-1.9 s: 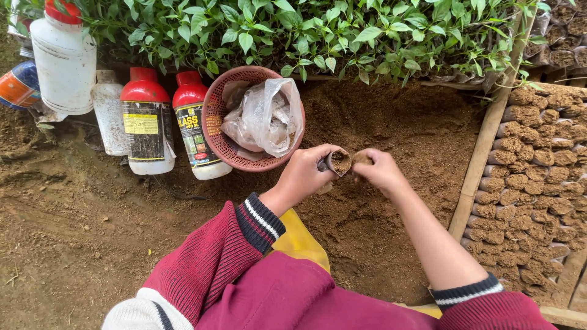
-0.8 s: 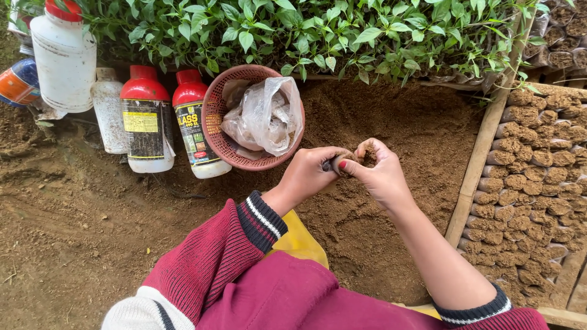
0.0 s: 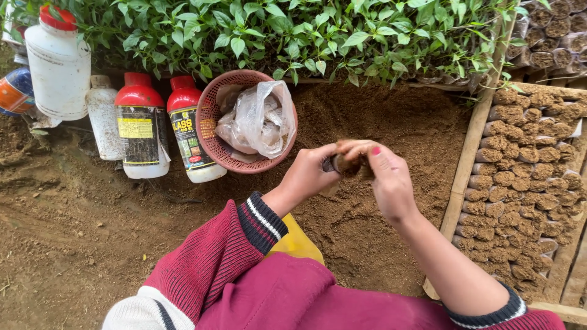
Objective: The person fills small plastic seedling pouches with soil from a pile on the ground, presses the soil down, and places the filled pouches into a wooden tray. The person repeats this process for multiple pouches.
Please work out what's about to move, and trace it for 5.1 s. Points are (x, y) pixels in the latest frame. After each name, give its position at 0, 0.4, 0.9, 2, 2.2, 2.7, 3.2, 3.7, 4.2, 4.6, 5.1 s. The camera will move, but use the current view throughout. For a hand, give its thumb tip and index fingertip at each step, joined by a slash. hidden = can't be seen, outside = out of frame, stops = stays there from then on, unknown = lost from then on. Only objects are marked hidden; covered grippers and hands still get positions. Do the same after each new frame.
small plastic seedling pouch: (341, 164) (355, 172) (434, 212) (537, 160) (546, 166) hidden hidden hidden hidden hidden hidden
small beige plastic seedling pouch: hidden hidden hidden hidden hidden hidden (320, 209) (316, 197) (331, 188) (334, 203) (308, 183)
left hand: (339, 175)/(346, 156) (342, 185)/(356, 163) (436, 236)/(463, 202) (470, 222)/(469, 235) (462, 222)/(460, 234) (426, 216)/(425, 226) (314, 169)/(331, 165) (296, 164)/(318, 162) (312, 198)/(313, 181) (332, 210)/(326, 204) (298, 183)/(297, 181)
right hand: (373, 146)/(347, 155) (394, 191)/(367, 145) (441, 237)/(426, 215) (547, 178)/(530, 154) (560, 190)/(547, 149) (512, 194)/(493, 186) (335, 214)/(332, 195) (323, 204)/(324, 201) (347, 187)/(341, 200) (340, 190)/(340, 210) (336, 165)/(338, 160)

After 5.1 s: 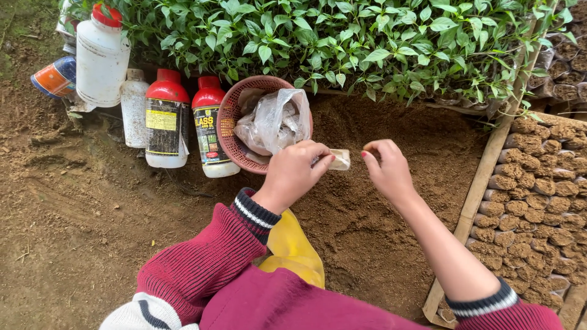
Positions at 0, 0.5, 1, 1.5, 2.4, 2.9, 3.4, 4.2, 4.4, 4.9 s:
small beige plastic seedling pouch: (338, 159) (340, 158) (349, 161) (357, 165) (364, 166) stops
left hand: (330, 158)/(328, 158) (329, 160)/(330, 158) (337, 166)/(344, 162) (343, 173)/(347, 164) (354, 174)/(358, 161) (355, 173)/(359, 157) (349, 173)/(360, 160) (353, 174)/(359, 159) (356, 173)/(362, 159) (349, 177)/(362, 152)
right hand: (362, 154)/(363, 150) (348, 176)/(359, 176) (407, 133)/(400, 152) (409, 125)/(396, 143) (413, 130)/(396, 158) (413, 129)/(400, 145) (359, 168)/(363, 155) (410, 136)/(400, 150) (377, 158)/(381, 152) (365, 163)/(377, 162)

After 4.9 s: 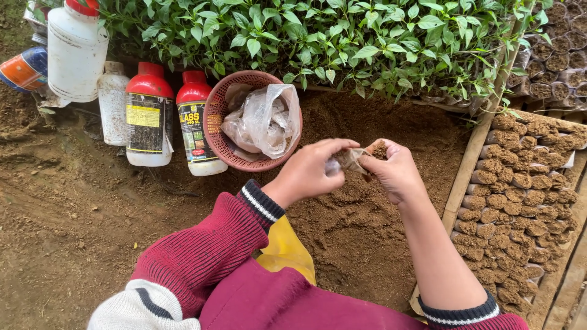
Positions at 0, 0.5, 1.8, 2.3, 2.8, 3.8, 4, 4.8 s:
small beige plastic seedling pouch: (352, 159) (358, 161) (339, 158) (344, 154) (350, 161) (358, 169) (357, 168) (356, 163)
small clear plastic seedling pouch: (332, 167) (336, 162) (319, 158) (324, 158) (332, 163) (338, 168) stops
left hand: (339, 170)/(351, 145) (352, 173)/(355, 156) (332, 168)/(340, 149) (348, 167)/(350, 143) (348, 173)/(353, 150) (359, 180)/(359, 158) (353, 174)/(359, 157) (355, 173)/(357, 154)
right hand: (354, 156)/(364, 155) (397, 132)/(394, 142) (379, 130)/(378, 123) (355, 160)/(357, 161) (350, 152)/(363, 150) (405, 127)/(401, 171) (404, 127)/(400, 159) (403, 139)/(396, 154)

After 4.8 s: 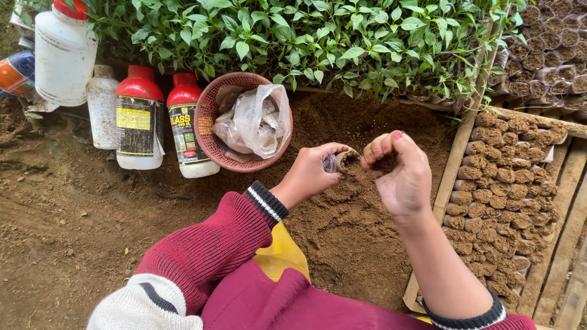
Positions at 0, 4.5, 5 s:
small beige plastic seedling pouch: (349, 162) (490, 153) (494, 151)
right hand: (392, 137)/(386, 152) (493, 162)/(497, 144) (498, 163)/(501, 147)

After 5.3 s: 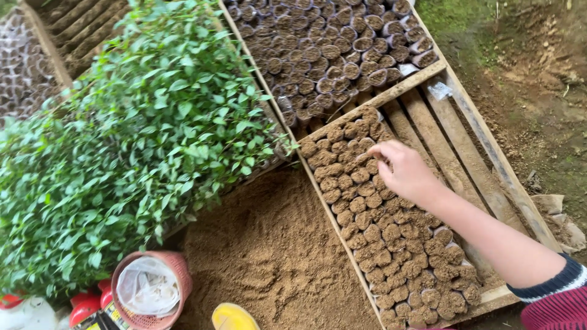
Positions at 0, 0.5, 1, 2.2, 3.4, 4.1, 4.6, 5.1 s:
small clear plastic seedling pouch: hidden (273, 299) (272, 291) (249, 276) (259, 274) (267, 268) (275, 273) (269, 273)
right hand: (381, 166)/(369, 155) (297, 288)/(285, 279) (280, 288)/(273, 283) (313, 237)/(313, 234) (276, 256)/(287, 260) (266, 251)/(270, 263) (256, 238)/(267, 265) (259, 241)/(261, 261)

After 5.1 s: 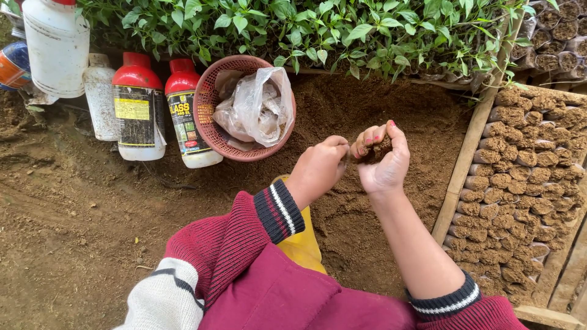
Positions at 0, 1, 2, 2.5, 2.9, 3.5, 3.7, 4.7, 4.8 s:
left hand: (338, 162)/(346, 150) (343, 165)/(350, 152) (335, 162)/(355, 132) (345, 164)/(349, 146) (347, 169)/(351, 147) (349, 166)/(350, 144) (349, 169)/(351, 148) (348, 168)/(355, 142) (348, 168)/(355, 142)
right hand: (393, 122)/(381, 141) (391, 131)/(377, 163) (361, 158)/(366, 146) (375, 146)/(372, 146) (349, 174)/(359, 172) (410, 117)/(408, 144) (398, 119)/(390, 150) (357, 161)/(364, 149) (360, 160)/(368, 149)

